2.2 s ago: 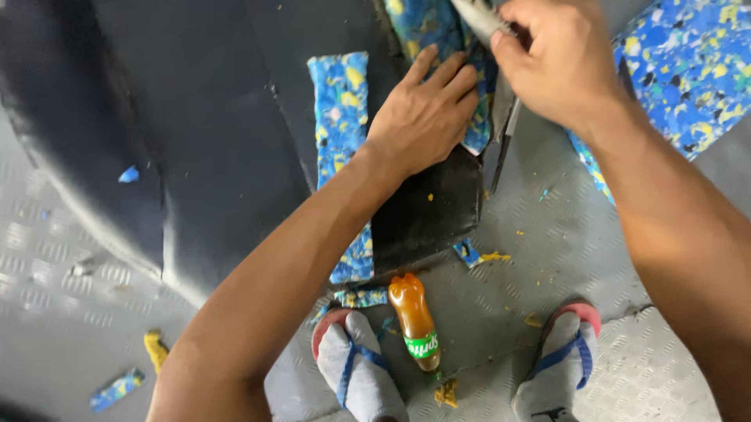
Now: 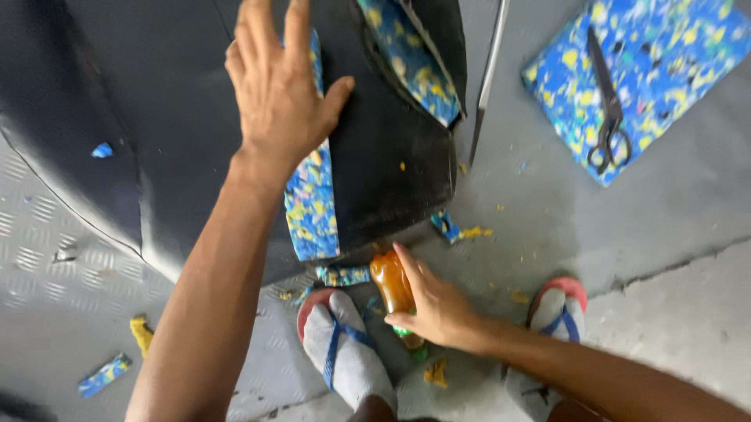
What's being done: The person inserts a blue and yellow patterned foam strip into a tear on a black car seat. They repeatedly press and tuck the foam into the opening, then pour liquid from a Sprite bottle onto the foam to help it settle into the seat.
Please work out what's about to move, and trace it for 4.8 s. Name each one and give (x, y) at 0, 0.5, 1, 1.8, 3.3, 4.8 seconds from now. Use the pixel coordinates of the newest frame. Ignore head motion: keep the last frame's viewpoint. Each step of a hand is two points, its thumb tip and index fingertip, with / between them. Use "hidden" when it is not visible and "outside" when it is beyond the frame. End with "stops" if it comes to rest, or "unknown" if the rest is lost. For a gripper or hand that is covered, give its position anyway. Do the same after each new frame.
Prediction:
Sprite bottle of amber liquid: (397, 298) (463, 232) (471, 76) (374, 33) outside outside
right hand: (387, 321)/(400, 243) (490, 228)/(461, 207) (456, 111)/(499, 66) (384, 71)/(417, 21) outside (421, 5)/outside

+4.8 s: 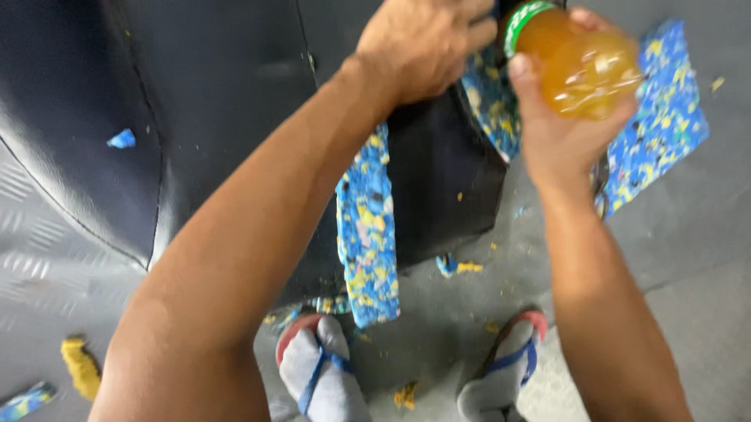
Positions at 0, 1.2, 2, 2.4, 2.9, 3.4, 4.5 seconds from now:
Sprite bottle of amber liquid: (569, 61) (630, 119) (604, 153) (595, 175) (636, 207) (471, 288) (470, 287)
long blue and yellow foam strip: (366, 205) (366, 205) (366, 205) (366, 205) (366, 205) (352, 265) (408, 178)
left hand: (463, 56)/(475, 34) (487, 101)/(496, 99) (477, 144)/(491, 124) (478, 140)/(495, 113) (487, 134)/(501, 106) (392, 243)/(358, 145) (362, 80)/(428, 104)
right hand: (519, 65)/(578, 29) (581, 121)/(609, 106) (587, 147)/(597, 136) (592, 167)/(606, 150) (674, 205)/(642, 192) (464, 287)/(462, 258) (460, 298)/(488, 252)

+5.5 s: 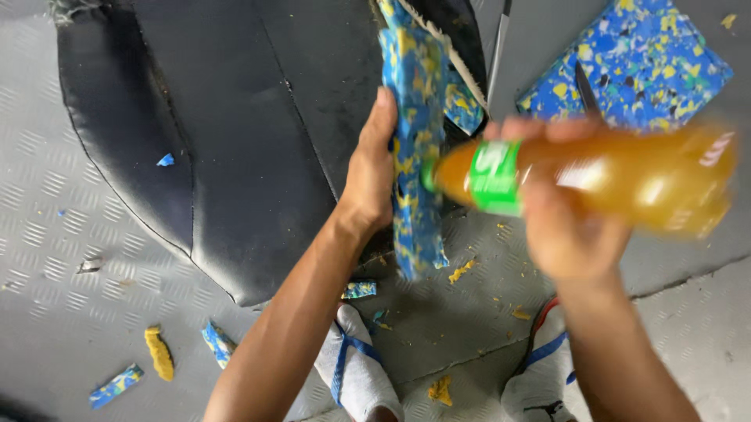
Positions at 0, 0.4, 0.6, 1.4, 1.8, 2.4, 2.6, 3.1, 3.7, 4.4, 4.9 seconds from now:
Sprite bottle of amber liquid: (581, 176) (594, 163) (596, 160) (581, 157) (601, 71) (624, 131) (624, 163) (611, 204) (622, 174) (619, 190) (621, 147)
long blue and yellow foam strip: (417, 155) (427, 155) (430, 158) (398, 123) (417, 142) (429, 130) (423, 120) (412, 114) (409, 95) (385, 80) (422, 99)
left hand: (380, 98)/(439, 100) (390, 91)/(446, 98) (396, 98)/(446, 102) (345, 60)/(413, 58) (375, 79)/(443, 79) (377, 66)/(451, 67) (373, 62)/(447, 71) (358, 40)/(431, 39) (337, 24)/(410, 23) (325, 13)/(388, 17) (415, 44)/(420, 39)
right hand: (539, 194)/(596, 139) (548, 181)/(581, 130) (545, 153)/(588, 118) (508, 185)/(533, 118) (540, 103)/(568, 48) (549, 152)/(595, 103) (563, 168)/(613, 115) (565, 204)/(593, 148) (576, 198)/(592, 146) (598, 194)/(600, 153) (602, 160)/(639, 108)

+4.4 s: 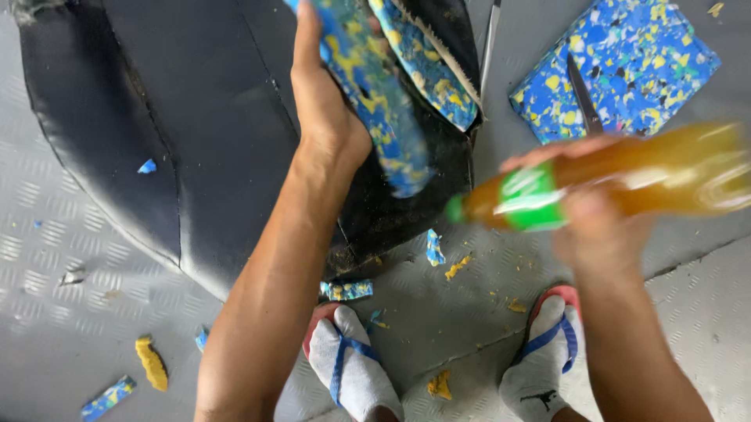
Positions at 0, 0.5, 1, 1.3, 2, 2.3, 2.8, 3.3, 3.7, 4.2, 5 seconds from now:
Sprite bottle of amber liquid: (604, 184) (604, 142) (593, 196) (629, 101) (556, 245) (596, 238) (606, 189) (630, 87) (612, 142) (595, 184) (600, 164)
long blue and yellow foam strip: (366, 80) (403, 98) (413, 112) (426, 122) (430, 88) (402, 81) (369, 86) (388, 132) (380, 115) (395, 97) (414, 107)
left hand: (302, 13)/(367, 15) (395, 42)/(401, 36) (378, 60)/(414, 53) (399, 69)/(431, 69) (397, 24)/(423, 27) (354, 3)/(385, 10) (252, 0)/(372, 6) (329, 30)/(425, 36) (297, 17)/(396, 6) (349, 12)/(369, 13) (394, 19)/(398, 34)
right hand: (583, 189)/(584, 147) (585, 155)/(621, 102) (533, 197)/(592, 128) (582, 124)/(656, 48) (489, 255)/(536, 198) (537, 251)/(579, 184) (587, 199)/(581, 166) (706, 74)/(648, 55) (670, 144)/(623, 115) (539, 202)/(581, 121) (530, 181)/(595, 108)

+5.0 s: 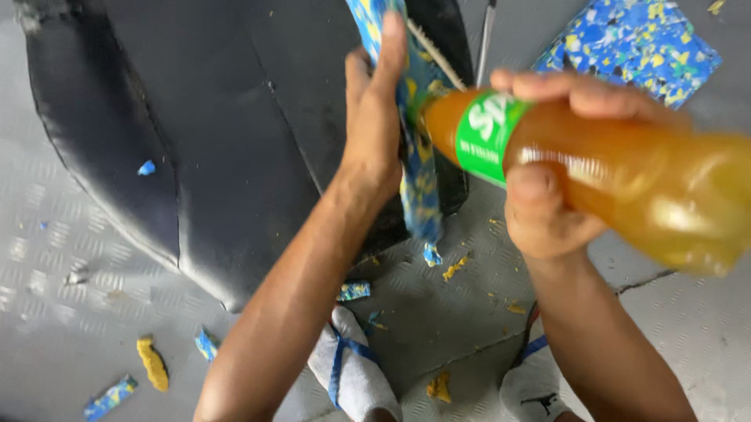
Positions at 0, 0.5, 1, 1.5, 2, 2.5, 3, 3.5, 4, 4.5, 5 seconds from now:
Sprite bottle of amber liquid: hidden (672, 71) (691, 73) (709, 67) (634, 183) (615, 202) (612, 222) (584, 252) (649, 197) (656, 243) (572, 152)
long blue and yellow foam strip: (411, 111) (405, 138) (415, 123) (421, 187) (299, 62) (321, 81) (318, 63) (337, 70) (347, 70) (342, 71) (363, 83)
left hand: (389, 27)/(395, 41) (347, 63)/(441, 78) (386, 88)/(442, 74) (416, 206)/(459, 145) (169, 25)/outside (219, 66)/(290, 18) (257, 71)/(319, 32) (281, 75)/(350, 41) (293, 73)/(359, 39) (293, 71)/(354, 36) (283, 79)/(393, 83)
right hand: (518, 183)/(582, 112) (647, 64)/(681, 17) (626, 130)/(644, 83) (750, 77)/(727, 58) (669, 173)/(659, 136) (603, 223)/(642, 141) (596, 252)/(679, 168) (518, 284)/(603, 210) (582, 231)/(671, 156) (580, 257)/(673, 168) (575, 120)/(560, 114)

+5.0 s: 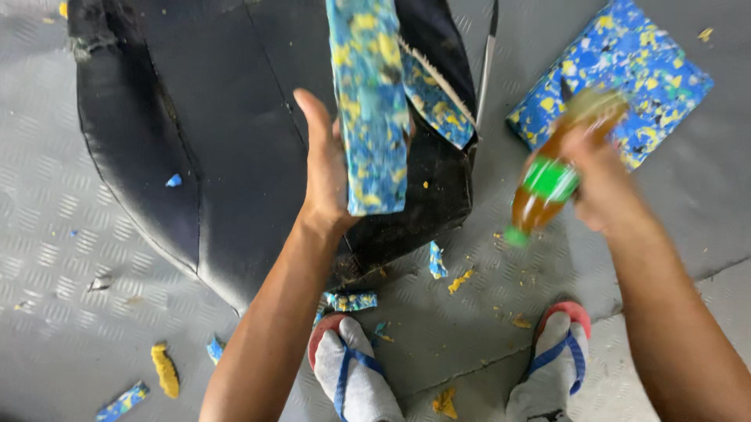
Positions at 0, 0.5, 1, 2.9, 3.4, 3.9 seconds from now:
Sprite bottle of amber liquid: (566, 164) (508, 230) stops
long blue and yellow foam strip: (370, 100) (390, 94) (393, 90) (435, 127) (439, 116) (534, 133)
left hand: (296, 96)/(398, 99) (393, 131)/(391, 90) (429, 148)/(366, 88) unknown
right hand: (574, 134)/(560, 129) (484, 221)/(523, 198) (505, 187)/(523, 167) (508, 170)/(488, 165) (491, 168)/(481, 165) (598, 155)/(606, 127)

